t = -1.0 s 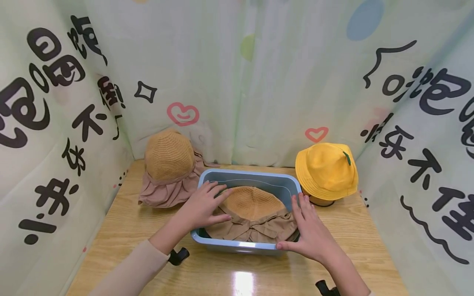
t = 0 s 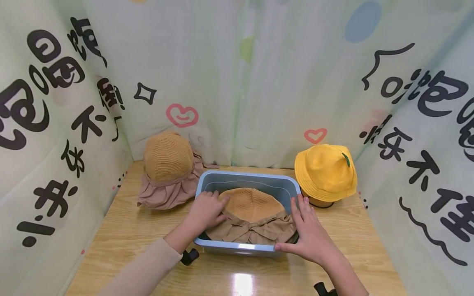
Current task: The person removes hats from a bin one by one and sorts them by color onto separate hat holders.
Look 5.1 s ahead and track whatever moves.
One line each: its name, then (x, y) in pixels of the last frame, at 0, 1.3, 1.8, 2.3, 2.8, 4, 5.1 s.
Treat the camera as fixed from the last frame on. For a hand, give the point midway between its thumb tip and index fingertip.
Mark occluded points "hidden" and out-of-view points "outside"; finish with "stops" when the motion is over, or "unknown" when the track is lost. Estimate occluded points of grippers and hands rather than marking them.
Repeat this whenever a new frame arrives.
tan woven sun hat with brown fabric brim: (251, 215) (249, 218) (244, 214) (232, 205) (213, 175) (169, 127) (161, 129)
left hand: (236, 205) (237, 199) (230, 186) (215, 181) (188, 159) (130, 119) (134, 131)

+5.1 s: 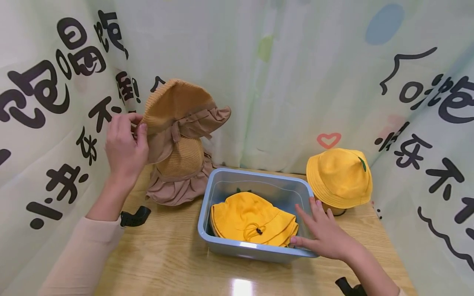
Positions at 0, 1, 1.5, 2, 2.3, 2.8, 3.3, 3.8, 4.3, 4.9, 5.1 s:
tan woven sun hat with brown fabric brim: (180, 118) (183, 119) (188, 123) (192, 131) (194, 135) (191, 147) (204, 146) (197, 151) (205, 154) (180, 151) (179, 151)
left hand: (151, 121) (159, 124) (167, 129) (176, 137) (190, 149) (191, 115) (202, 121) (200, 123) (197, 122) (174, 114) (171, 113)
right hand: (297, 220) (228, 160) (214, 144) (205, 124) (204, 120) (206, 129) (211, 121) (207, 122) (211, 124) stops

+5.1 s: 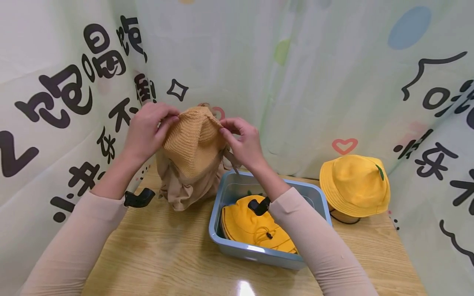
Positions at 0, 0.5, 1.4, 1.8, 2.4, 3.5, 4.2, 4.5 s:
left hand: (186, 116) (186, 119) (219, 138) (218, 136) (216, 137) (213, 138) stops
right hand: (227, 128) (225, 131) (220, 134) (222, 135) (220, 136) (215, 140) (215, 143) (215, 144)

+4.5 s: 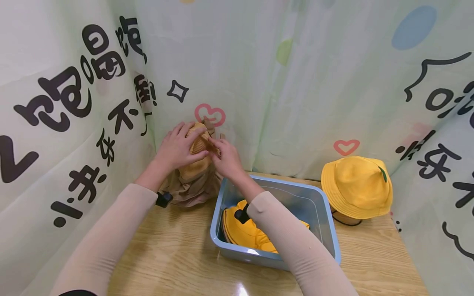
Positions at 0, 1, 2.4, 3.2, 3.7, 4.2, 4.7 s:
right hand: (216, 145) (219, 151) (224, 158) (221, 156) (216, 168) stops

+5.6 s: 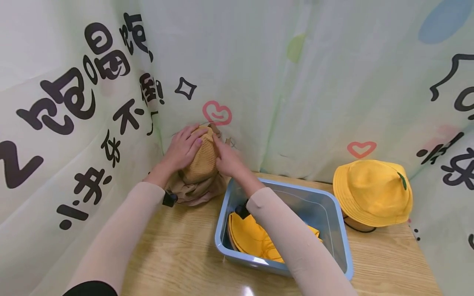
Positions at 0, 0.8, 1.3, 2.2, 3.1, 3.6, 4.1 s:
yellow bucket hat with green sprout: (256, 238) (256, 238) (256, 238) (256, 238) (282, 243) (281, 244) (286, 242)
left hand: (211, 135) (217, 148) (235, 179) (252, 232) stops
right hand: (224, 144) (245, 159) (268, 171) (276, 199) (280, 207) (278, 209) (281, 204)

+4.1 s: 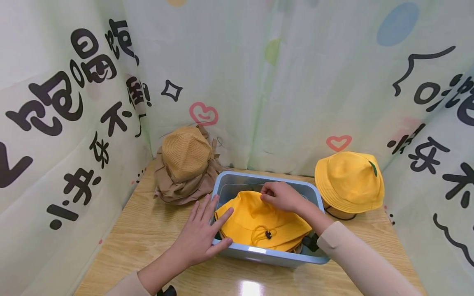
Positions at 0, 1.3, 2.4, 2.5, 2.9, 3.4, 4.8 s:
yellow bucket hat with green sprout: (261, 219) (272, 193) (298, 181) (299, 180) (308, 178) (324, 174) (376, 176)
right hand: (267, 197) (289, 177) (319, 166) (321, 165) (333, 162) (351, 159) (412, 160)

